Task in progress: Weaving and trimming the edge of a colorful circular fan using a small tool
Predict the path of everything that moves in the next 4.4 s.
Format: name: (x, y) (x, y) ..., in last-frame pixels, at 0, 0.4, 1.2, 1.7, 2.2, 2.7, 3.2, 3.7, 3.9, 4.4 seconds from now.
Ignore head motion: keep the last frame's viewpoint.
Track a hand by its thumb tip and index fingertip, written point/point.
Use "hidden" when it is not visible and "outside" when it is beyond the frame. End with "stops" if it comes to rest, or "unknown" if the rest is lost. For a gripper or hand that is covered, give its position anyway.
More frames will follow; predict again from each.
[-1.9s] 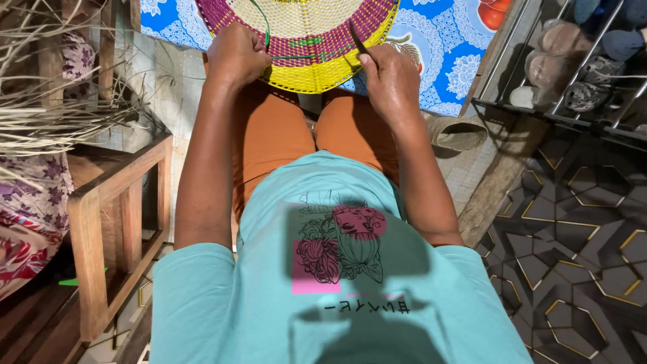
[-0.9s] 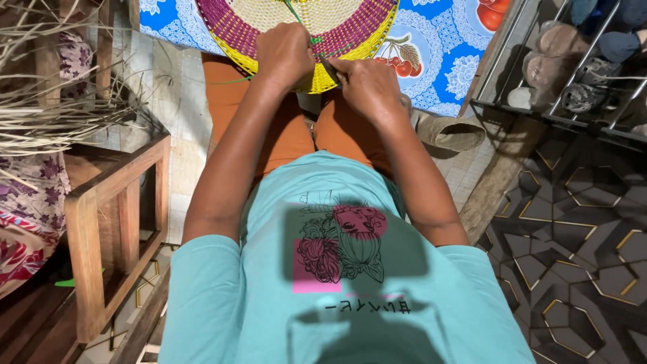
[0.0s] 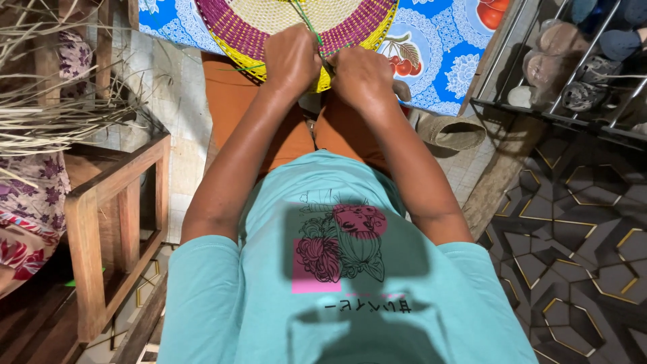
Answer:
small dark knife: (330, 68) (358, 47) (373, 21) (374, 17) (371, 20) (367, 20) (369, 16) (336, 27) (338, 27) (342, 26)
green weaving strand: (307, 22) (304, 19) (336, 48) (337, 45) (335, 45) (333, 48) (335, 43) (318, 48) (320, 48) (301, 56)
colorful circular woven fan: (295, 23) (298, 25) (296, 22) (295, 23) (295, 23) (296, 21) (297, 11) stops
left hand: (305, 52)/(303, 58) (300, 33)/(297, 39) (317, 47)/(294, 56) (300, 50)/(292, 54) (303, 50)/(296, 56) (293, 50)/(291, 56) (297, 48)/(294, 54) (301, 46)/(294, 57) (297, 46)/(291, 52) (256, 63)/(266, 69)
right hand: (347, 77)/(336, 79) (343, 63)/(344, 35) (356, 32)/(378, 46) (356, 32)/(381, 40) (352, 34)/(386, 38) (352, 35)/(372, 43) (350, 34)/(385, 39) (320, 46)/(345, 50) (333, 39)/(344, 41) (340, 37)/(345, 39)

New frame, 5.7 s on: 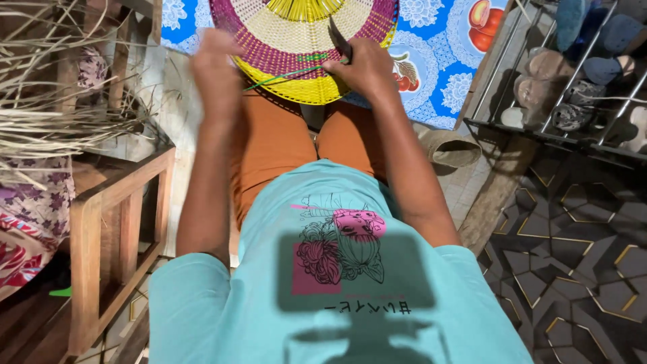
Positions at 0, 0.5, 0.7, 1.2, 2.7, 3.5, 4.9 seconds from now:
small dark knife: (344, 47) (346, 46) (348, 47) (348, 47) (349, 47) (370, 53) (338, 82)
green weaving strand: (283, 77) (297, 30) (305, 71) (302, 34) (289, 30) (288, 28) (302, 28)
left hand: (212, 49)/(230, 49) (311, 66)/(301, 71) (278, 76)/(269, 81) (321, 66)/(298, 71) (285, 70)/(277, 71) (285, 72)/(279, 72) (307, 67)/(304, 69)
right hand: (323, 63)/(349, 66) (341, 58)/(356, 66) (343, 59)/(356, 67) (334, 61)/(351, 64) (342, 57)/(354, 62) (373, 63)/(372, 73) (350, 82)/(334, 71)

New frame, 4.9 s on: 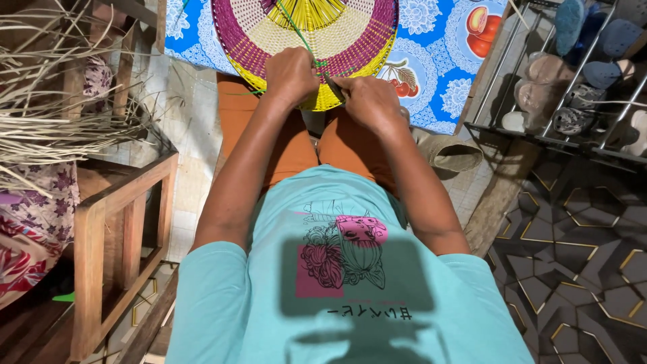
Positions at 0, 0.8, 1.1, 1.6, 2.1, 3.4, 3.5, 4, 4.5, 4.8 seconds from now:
small dark knife: (337, 89) (333, 84) (334, 86) (344, 78) (383, 39) (373, 40) stops
green weaving strand: (300, 36) (307, 41) (320, 40) (318, 66) (343, 62) stops
left hand: (306, 74)/(302, 76) (309, 73)/(306, 82) (317, 68)/(315, 78) (340, 94)/(330, 117) (316, 64)/(295, 74) (315, 66)/(301, 72) stops
right hand: (348, 88)/(332, 78) (348, 95)/(352, 99) (348, 90)/(343, 94) (331, 89)/(352, 98) (363, 50)/(379, 55) (355, 52)/(374, 59) (355, 52)/(375, 62) (360, 54)/(379, 65) (360, 55)/(379, 60) (356, 57)/(386, 62)

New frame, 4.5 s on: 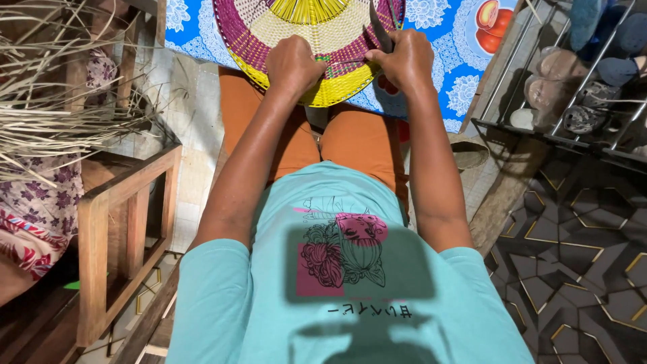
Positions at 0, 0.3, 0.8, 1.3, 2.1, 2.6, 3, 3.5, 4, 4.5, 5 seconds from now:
small dark knife: (382, 36) (378, 37) (375, 37) (364, 40) (348, 45) stops
green weaving strand: (347, 62) (346, 61) (343, 62) (337, 63) (300, 77) (317, 73) (237, 93) (289, 37) (294, 84) (298, 33) (276, 38)
left hand: (323, 65)/(305, 69) (319, 65)/(305, 68) (312, 67)/(303, 71) (314, 68)/(300, 70) (259, 84)/(256, 89) (293, 81)/(291, 88) (99, 85)/(103, 71) (322, 69)/(303, 74) (265, 86)/(249, 92) (314, 69)/(299, 76) (310, 80)/(283, 87)
right hand: (364, 52)/(383, 57) (360, 53)/(391, 59) (358, 55)/(379, 59) (349, 59)/(372, 62) (342, 58)/(356, 62) (344, 60)/(356, 65) (336, 62)/(352, 66) (342, 63)/(354, 68) stops

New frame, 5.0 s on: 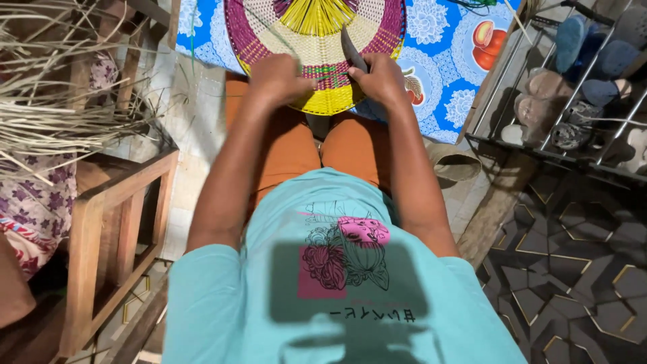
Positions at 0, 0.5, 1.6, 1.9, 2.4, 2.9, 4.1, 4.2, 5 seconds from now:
small dark knife: (355, 57) (357, 56) (383, 65) (370, 67) (343, 89) (343, 89) (375, 54) (356, 67) (382, 42)
green weaving strand: (286, 42) (299, 35) (296, 38) (295, 39) (314, 37) (315, 38) (339, 50) (345, 42) (350, 66)
left hand: (316, 84)/(291, 89) (307, 74)/(296, 81) (282, 77)/(282, 79) (284, 78)/(283, 79) (305, 79)/(308, 79) (311, 73)/(313, 77) (328, 64)/(331, 68) (341, 87)/(342, 103) (324, 68)/(313, 71)
right hand: (350, 69)/(360, 77) (350, 68)/(362, 76) (384, 74)/(379, 84) (376, 83)/(372, 60) (355, 88)/(341, 77) (356, 88)/(341, 79) (353, 75)/(357, 60) (342, 76)/(352, 79) (369, 56)/(388, 68)

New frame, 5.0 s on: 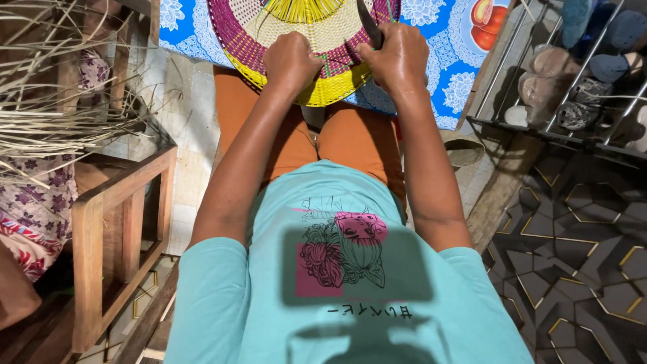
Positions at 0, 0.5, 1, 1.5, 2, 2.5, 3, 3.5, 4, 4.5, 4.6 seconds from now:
small dark knife: (372, 29) (378, 30) (370, 28) (371, 30) (355, 35) (346, 36) stops
green weaving strand: (341, 56) (343, 54) (339, 56) (339, 56) (332, 59) (318, 58) (319, 64) (248, 67) (292, 33) (283, 72) (309, 65)
left hand: (314, 59)/(302, 63) (312, 62)/(302, 62) (307, 62)/(298, 61) (308, 63)/(298, 63) (305, 64)/(303, 66) (286, 67)/(293, 71) (311, 68)/(303, 88) (158, 75)/(156, 73) (319, 59)/(300, 69) (249, 80)/(232, 85) (298, 69)/(268, 82)
right hand: (359, 45)/(379, 57) (359, 46)/(385, 52) (360, 46)/(377, 53) (353, 49)/(380, 54) (341, 56)/(359, 55) (345, 48)/(353, 52) (336, 57)/(351, 54) (341, 54)/(354, 61) (339, 54)/(355, 61) (335, 55)/(353, 61) (324, 59)/(352, 61)

